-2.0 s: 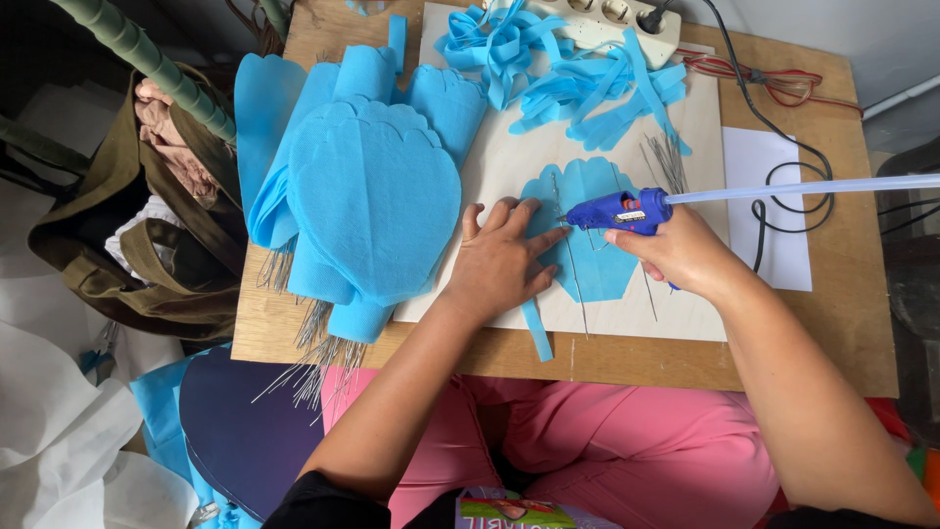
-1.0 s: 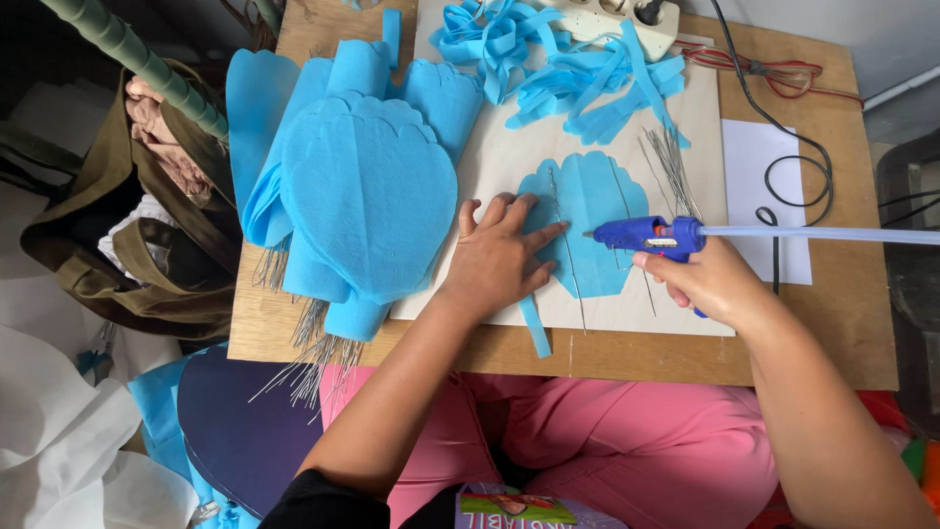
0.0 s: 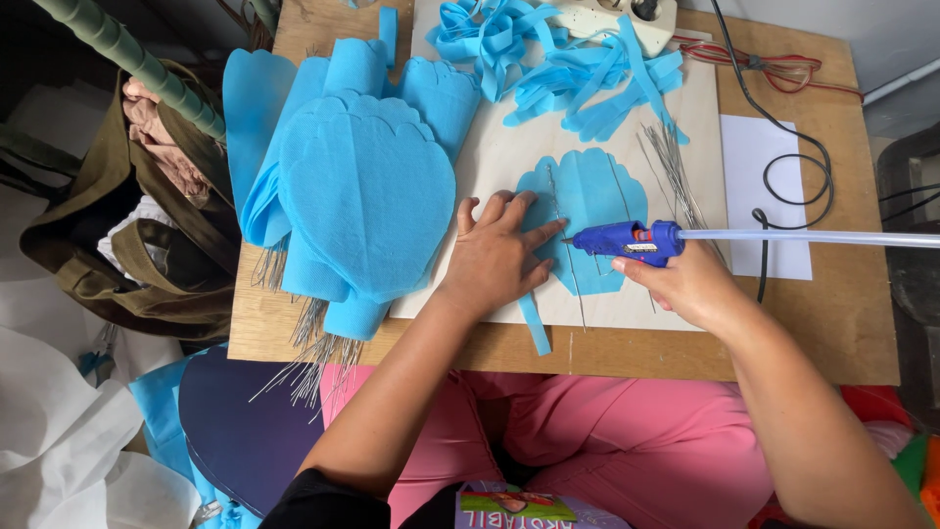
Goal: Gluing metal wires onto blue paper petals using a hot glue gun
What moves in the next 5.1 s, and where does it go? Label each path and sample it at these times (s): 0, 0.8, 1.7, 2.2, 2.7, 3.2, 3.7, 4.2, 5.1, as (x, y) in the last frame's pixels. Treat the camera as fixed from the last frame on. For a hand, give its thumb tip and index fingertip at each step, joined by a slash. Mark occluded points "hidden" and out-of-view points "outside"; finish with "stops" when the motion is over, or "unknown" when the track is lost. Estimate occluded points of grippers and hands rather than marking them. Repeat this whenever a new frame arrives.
blue hot glue gun: (639, 241) (649, 252) (655, 266) (654, 277) (657, 284) (654, 284) (658, 288) (635, 330) (785, 222)
right hand: (621, 271)/(640, 284) (629, 276)/(645, 287) (631, 290)/(648, 304) (636, 296)/(645, 317) (635, 308)/(648, 330) (632, 309)/(648, 334) (639, 311)/(657, 333) (656, 322)/(654, 306) (785, 241)/(805, 223)

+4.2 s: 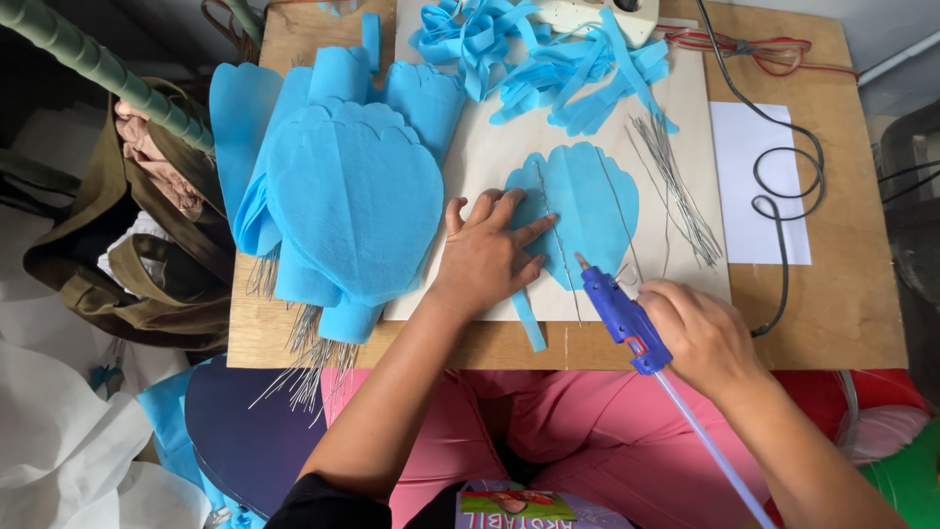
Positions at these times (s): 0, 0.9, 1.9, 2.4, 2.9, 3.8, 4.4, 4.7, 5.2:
blue hot glue gun: (627, 322) (782, 205) (755, 219) stops
narrow blue paper strip: (524, 310) (524, 310) (524, 310) (509, 263) (599, 283) (599, 228) (575, 219) (570, 217) (565, 216)
left hand: (536, 261)/(548, 217) (533, 264)/(545, 213) (466, 272)/(483, 257) (472, 218)/(471, 214) (548, 246)/(550, 233) (546, 165)/(553, 153) (527, 157)/(537, 136) (524, 158)/(533, 136) (519, 161)/(529, 138)
right hand: (649, 314)/(645, 298) (783, 225)/(802, 205) (570, 348)/(571, 346) (512, 318)/(523, 304) (554, 285)/(599, 282) (603, 286)/(593, 284) (586, 266)/(574, 263) (583, 267)/(572, 266) (582, 269)/(567, 268)

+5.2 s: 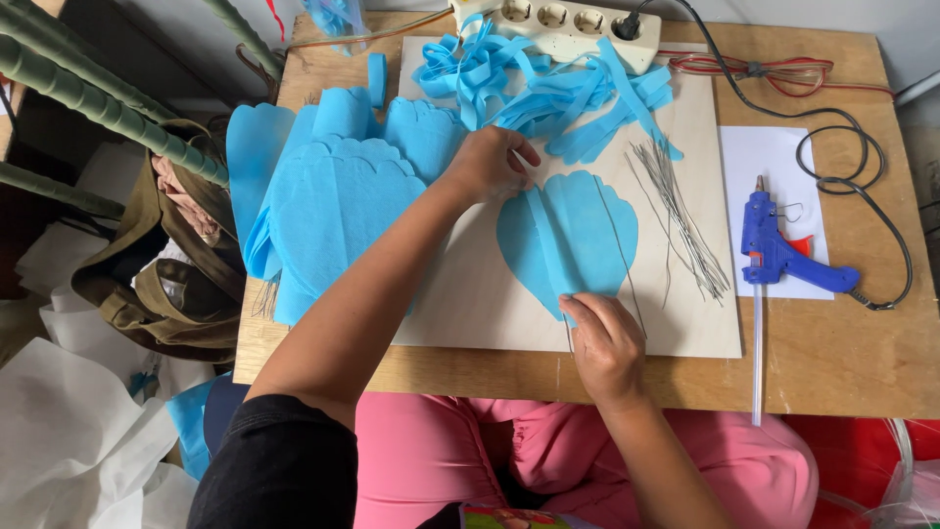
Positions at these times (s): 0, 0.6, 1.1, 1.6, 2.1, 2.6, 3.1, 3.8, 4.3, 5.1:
narrow blue paper strip: (549, 247) (549, 252) (547, 254) (546, 253) (545, 252) (549, 251) (552, 258) (552, 273) stops
left hand: (526, 187)/(536, 164) (527, 187)/(535, 166) (528, 187)/(536, 167) (528, 189)/(536, 169) (530, 188)/(536, 171) (530, 188)/(534, 176) (529, 190)/(536, 186) (513, 188)/(522, 185) (514, 228)/(528, 214) (508, 228)/(527, 214)
right hand: (575, 298)/(560, 296) (564, 303)/(562, 303) (561, 304)/(562, 305) (559, 308)/(560, 307) (558, 307)/(560, 306) (553, 310)/(561, 305) (567, 279)/(569, 272) (544, 235)/(544, 219) (551, 235)/(546, 227) (554, 224)/(536, 197)

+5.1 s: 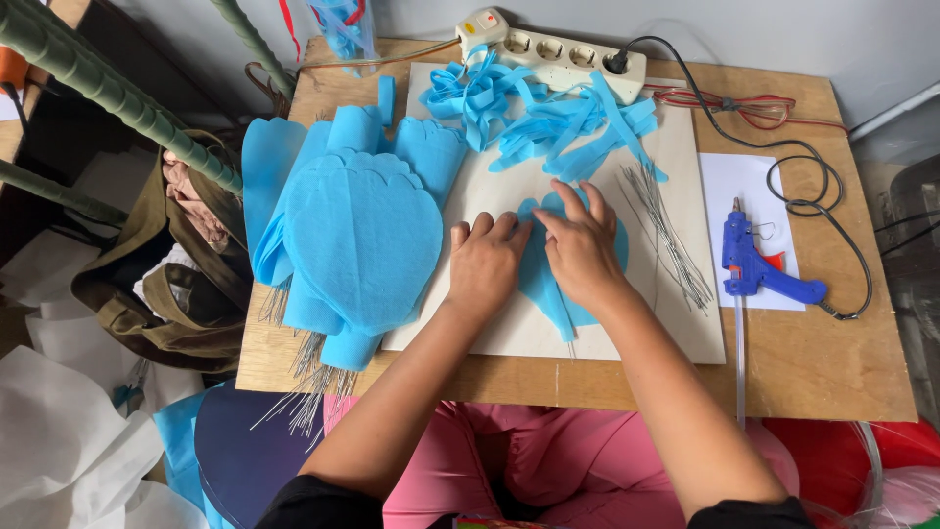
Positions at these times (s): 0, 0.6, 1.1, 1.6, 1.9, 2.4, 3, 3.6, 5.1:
left hand: (512, 239)/(529, 227) (510, 237)/(525, 224) (512, 236)/(526, 228) (511, 244)/(532, 234) (514, 255)/(539, 238) (510, 260)/(535, 244) (504, 251)/(530, 213) (500, 248)/(527, 208) (515, 246)/(544, 210)
right hand: (551, 237)/(535, 213) (563, 242)/(533, 206) (570, 245)/(542, 217) (566, 280)/(541, 249) (573, 299)/(551, 270) (572, 296)/(549, 258) (564, 272)/(545, 245) (584, 274)/(552, 232) (538, 348)/(557, 283)

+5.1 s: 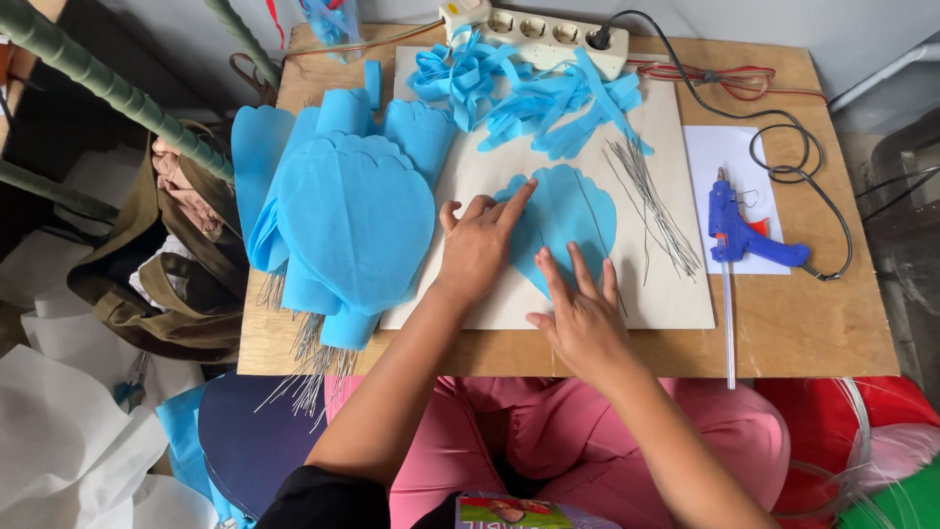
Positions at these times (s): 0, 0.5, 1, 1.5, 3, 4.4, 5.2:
left hand: (504, 218)/(531, 180) (505, 216)/(529, 180) (499, 222)/(529, 175) (503, 231)/(518, 170) (495, 236)/(525, 183) (501, 242)/(515, 163) (503, 245)/(530, 204)
right hand: (530, 318)/(546, 253) (539, 289)/(558, 229) (525, 262)/(543, 207) (529, 235)/(536, 181) (512, 338)/(548, 354) (530, 209)/(525, 182) (524, 276)/(533, 229)

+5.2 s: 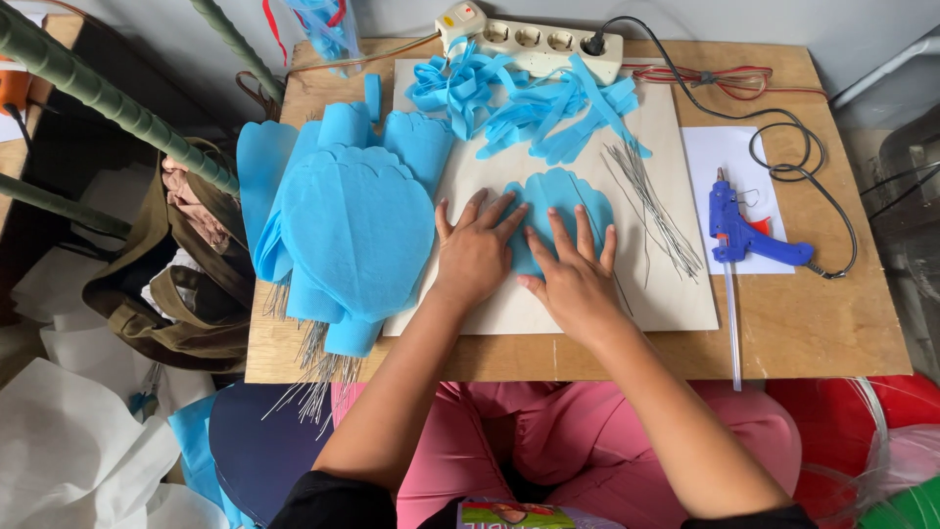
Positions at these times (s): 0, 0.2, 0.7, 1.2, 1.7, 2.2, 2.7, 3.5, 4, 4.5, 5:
left hand: (499, 249)/(525, 208) (499, 250)/(525, 209) (507, 243)/(531, 231) (513, 250)/(533, 242) (519, 249)/(530, 246) (514, 252)/(527, 251) (516, 257)/(534, 250) (527, 267)/(539, 263) (523, 274)/(543, 263) (519, 270)/(537, 257) (526, 275)/(541, 267)
right hand: (520, 279)/(529, 233) (534, 287)/(534, 251) (536, 306)/(539, 266) (544, 266)/(539, 237) (536, 244)/(533, 220) (528, 221)/(522, 196) (566, 282)/(538, 254) (563, 316)/(569, 293) (564, 293)/(569, 292) (569, 262)/(575, 270) (566, 294)/(577, 298)

